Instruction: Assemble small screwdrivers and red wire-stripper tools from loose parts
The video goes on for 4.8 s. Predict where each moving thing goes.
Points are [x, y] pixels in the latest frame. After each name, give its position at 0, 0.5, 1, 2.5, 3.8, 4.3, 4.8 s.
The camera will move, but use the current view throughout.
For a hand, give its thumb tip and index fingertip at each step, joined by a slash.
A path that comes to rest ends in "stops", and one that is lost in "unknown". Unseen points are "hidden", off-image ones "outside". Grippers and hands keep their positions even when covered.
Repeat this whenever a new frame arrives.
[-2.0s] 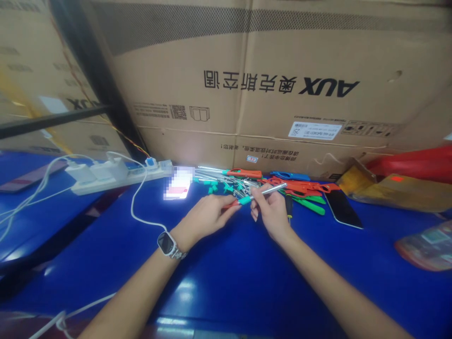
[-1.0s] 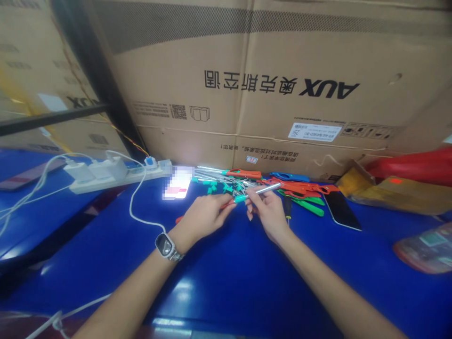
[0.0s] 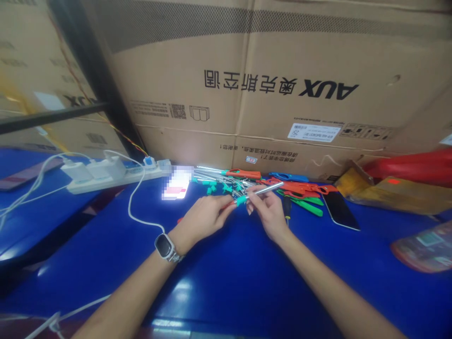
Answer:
red lighter-shaped tool with metal tube and green collar: [236, 202] [232, 204] [233, 199] [223, 215] stops
black and yellow screwdriver: [287, 213] [287, 213] [287, 213] [287, 213] [270, 188] [257, 186] [258, 187]
left hand: [236, 206]/[230, 214] [233, 210]/[235, 195] [241, 201]/[241, 194] [240, 211]/[230, 222] [251, 210]/[248, 215] [228, 197]/[231, 199] [229, 199]/[231, 201]
right hand: [248, 194]/[249, 196] [234, 199]/[238, 205] [239, 195]/[242, 197] [237, 220]/[238, 208] [257, 188]/[256, 190] [248, 183]/[244, 192] [248, 186]/[245, 190]

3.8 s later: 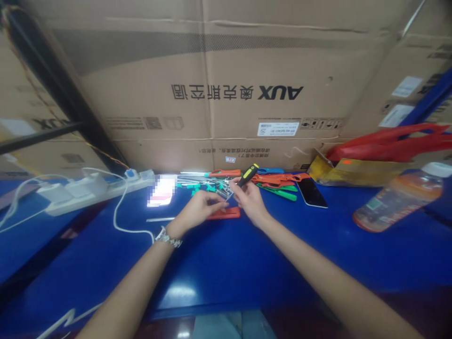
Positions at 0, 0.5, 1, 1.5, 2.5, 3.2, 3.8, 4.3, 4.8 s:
black and yellow screwdriver: [242, 182] [234, 182] [235, 183] [235, 184] [242, 182] [231, 188] [238, 183] [243, 180] [242, 180]
left hand: [230, 203]/[229, 209] [211, 196]/[214, 198] [211, 198]/[214, 200] [212, 198]/[215, 199] [215, 199]/[216, 199] [208, 201]/[212, 200] [216, 200]/[217, 203] [218, 199]/[216, 200] [217, 200]/[216, 191]
right hand: [230, 183]/[232, 185] [225, 180]/[224, 189] [225, 183]/[225, 188] [226, 183]/[226, 187] [232, 178]/[232, 185] [221, 188]/[222, 194] [229, 180]/[228, 185] [235, 176]/[233, 181] [233, 177]/[232, 183]

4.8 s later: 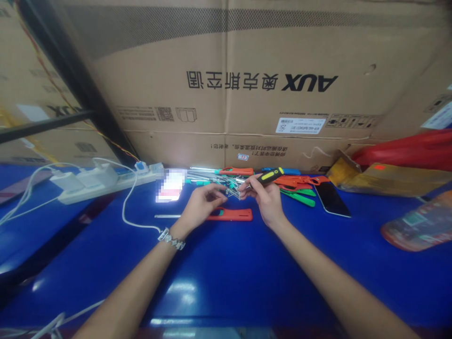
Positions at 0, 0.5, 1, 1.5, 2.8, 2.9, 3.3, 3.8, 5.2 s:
red lighter-shaped tool with metal tube and green collar: [213, 216] [213, 216] [213, 216] [213, 216] [207, 214] stops
black and yellow screwdriver: [260, 181] [252, 185] [253, 185] [254, 182] [258, 182] [259, 182] [257, 183] [257, 183] [243, 183]
left hand: [228, 199]/[227, 190] [226, 204]/[231, 188] [225, 203]/[231, 189] [226, 204]/[232, 193] [237, 212]/[232, 205] [238, 210]/[235, 205] [235, 207]/[234, 210] [241, 215]/[235, 203] [245, 198]/[242, 198]
right hand: [250, 178]/[247, 183] [242, 183]/[240, 190] [242, 183]/[241, 189] [243, 181]/[242, 186] [248, 178]/[246, 189] [249, 177]/[247, 189] [247, 180]/[245, 189] [246, 181]/[246, 189] [233, 187]/[235, 189]

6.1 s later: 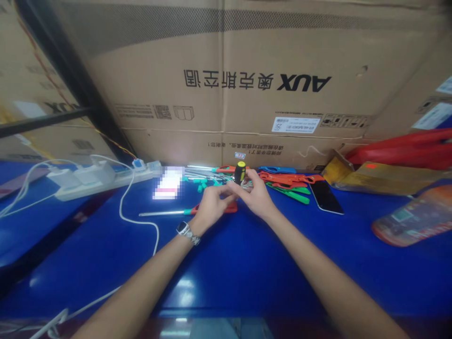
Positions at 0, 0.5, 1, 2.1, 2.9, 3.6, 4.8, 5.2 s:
black and yellow screwdriver: [239, 181] [239, 180] [239, 182] [240, 180] [237, 178] [241, 181] [243, 177] [258, 213]
left hand: [239, 194]/[238, 199] [239, 194]/[236, 194] [241, 197]/[242, 198] [232, 214]/[228, 208] [231, 215]/[227, 208] [231, 214]/[226, 208] [230, 215]/[226, 207] [218, 216]/[220, 208]
right hand: [230, 184]/[235, 181] [228, 183]/[241, 186] [230, 185]/[236, 185] [229, 180]/[236, 178] [228, 182]/[232, 177] [232, 185]/[232, 179] [233, 180]/[244, 184] [252, 210]/[263, 214]

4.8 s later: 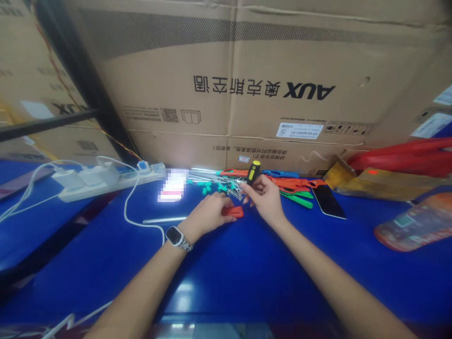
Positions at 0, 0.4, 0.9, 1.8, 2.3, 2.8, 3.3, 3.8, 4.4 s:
red lighter-shaped tool with metal tube and green collar: [206, 217] [207, 216] [227, 193] [225, 170] [222, 171] [222, 170] [228, 169] stops
black and yellow screwdriver: [250, 181] [263, 217] [268, 221] stops
left hand: [235, 219]/[231, 210] [223, 220]/[225, 211] [244, 198]/[250, 190] [227, 173]/[231, 169] [220, 173]/[223, 170] [220, 172]/[223, 170] [242, 180]/[244, 180] [265, 183]/[270, 179] [263, 188]/[264, 179]
right hand: [241, 184]/[251, 188] [257, 214]/[268, 218] [252, 202]/[247, 191] [246, 174]/[242, 166] [247, 176]/[243, 170] [250, 174]/[245, 168] [265, 185]/[260, 183] [286, 189]/[286, 186] [290, 194]/[287, 187]

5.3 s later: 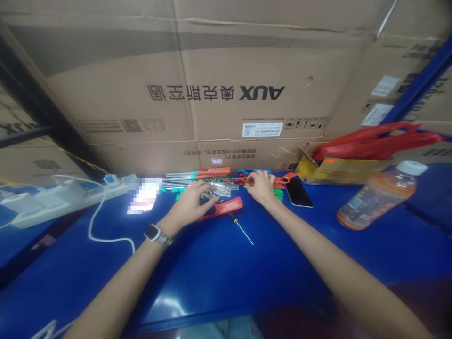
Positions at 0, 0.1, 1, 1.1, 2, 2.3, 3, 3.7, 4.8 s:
red plastic handle shell half: [221, 208] [222, 208] [222, 208] [222, 208] [208, 216] stops
red plastic handle shell half: [253, 183] [252, 181] [245, 176] [230, 179] [216, 188] [215, 184] [213, 179] [211, 183] [211, 183]
small metal part with thin white wire: hidden hidden hidden hidden hidden hidden hidden [199, 173] [199, 212]
left hand: [218, 198]/[217, 193] [226, 186]/[228, 184] [219, 180]/[220, 183] [207, 185]/[208, 188] [181, 222]/[187, 223] [183, 217]/[188, 216] [189, 184]/[193, 184] [188, 180]/[193, 180] [188, 216]/[190, 217]
right hand: [248, 183]/[248, 183] [247, 183]/[247, 183] [254, 182]/[255, 168] [244, 184]/[243, 173] [220, 191]/[222, 186] [220, 187]/[222, 182] [219, 186]/[219, 184] [208, 192]/[208, 184] [213, 211]/[213, 212]

